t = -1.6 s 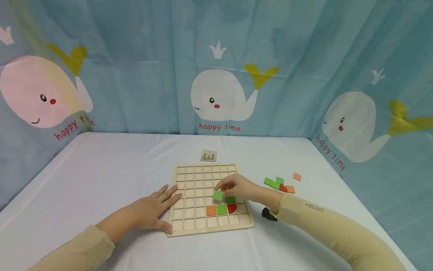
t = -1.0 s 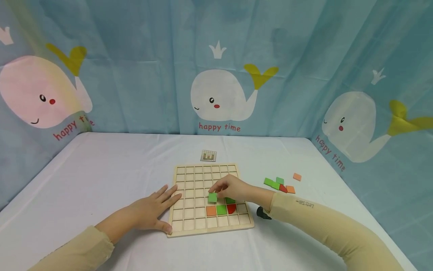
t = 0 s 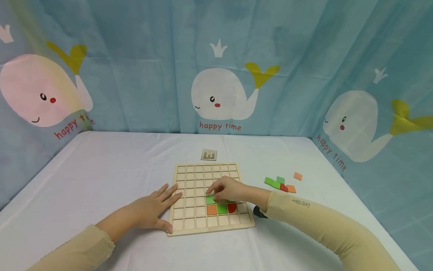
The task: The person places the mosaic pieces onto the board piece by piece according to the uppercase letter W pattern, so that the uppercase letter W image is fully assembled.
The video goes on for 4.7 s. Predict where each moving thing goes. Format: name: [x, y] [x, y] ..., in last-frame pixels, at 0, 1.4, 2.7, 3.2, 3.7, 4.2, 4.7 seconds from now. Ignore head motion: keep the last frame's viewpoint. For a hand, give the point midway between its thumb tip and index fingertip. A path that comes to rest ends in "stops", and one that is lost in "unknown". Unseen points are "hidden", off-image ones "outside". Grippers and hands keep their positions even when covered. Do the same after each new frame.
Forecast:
right hand: [205, 199] [257, 167] [276, 175] [282, 180] [283, 185] [285, 189] [284, 189]

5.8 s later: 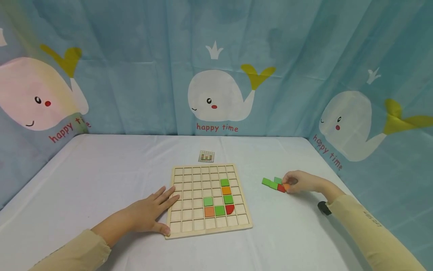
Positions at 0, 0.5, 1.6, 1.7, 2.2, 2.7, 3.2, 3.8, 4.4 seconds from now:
orange square tile: [286, 187] [286, 178] [254, 176] [252, 175] [239, 176] [230, 182] [221, 187] [212, 189] [208, 192]
right hand: [282, 190] [280, 180] [249, 174] [246, 173] [235, 173] [224, 182] [216, 185] [207, 187] [202, 190]

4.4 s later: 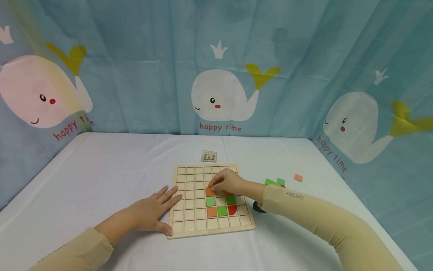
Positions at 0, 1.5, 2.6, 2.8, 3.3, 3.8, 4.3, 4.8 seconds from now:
right hand: [204, 190] [226, 176] [273, 166] [277, 169] [280, 181] [278, 185] stops

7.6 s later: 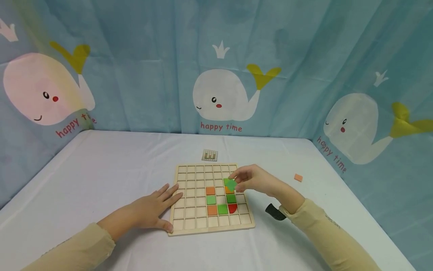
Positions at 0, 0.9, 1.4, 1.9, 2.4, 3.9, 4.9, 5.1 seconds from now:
green square tile: [231, 185] [212, 200] [204, 206] [201, 210] stops
right hand: [228, 185] [209, 201] [199, 206] [195, 211] [196, 207] [278, 171] [281, 191] [279, 192]

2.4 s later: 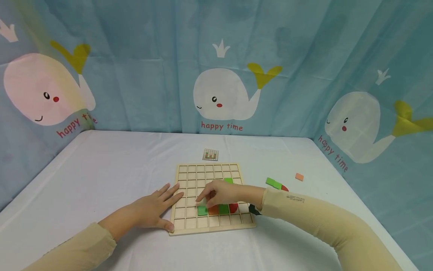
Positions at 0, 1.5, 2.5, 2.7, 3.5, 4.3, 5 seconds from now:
right hand: [197, 207] [279, 170] [282, 190] [280, 192] [281, 192] [285, 192] [272, 183]

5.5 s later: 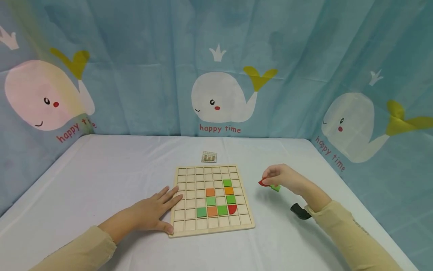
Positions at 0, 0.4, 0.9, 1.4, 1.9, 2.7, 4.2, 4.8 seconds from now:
red quarter-circle tile: [263, 182] [256, 182] [244, 184] [230, 192] [220, 199] [200, 205] [190, 213] [190, 213]
right hand: [259, 183] [250, 180] [238, 183] [225, 192] [215, 200] [192, 205] [189, 204] [218, 185]

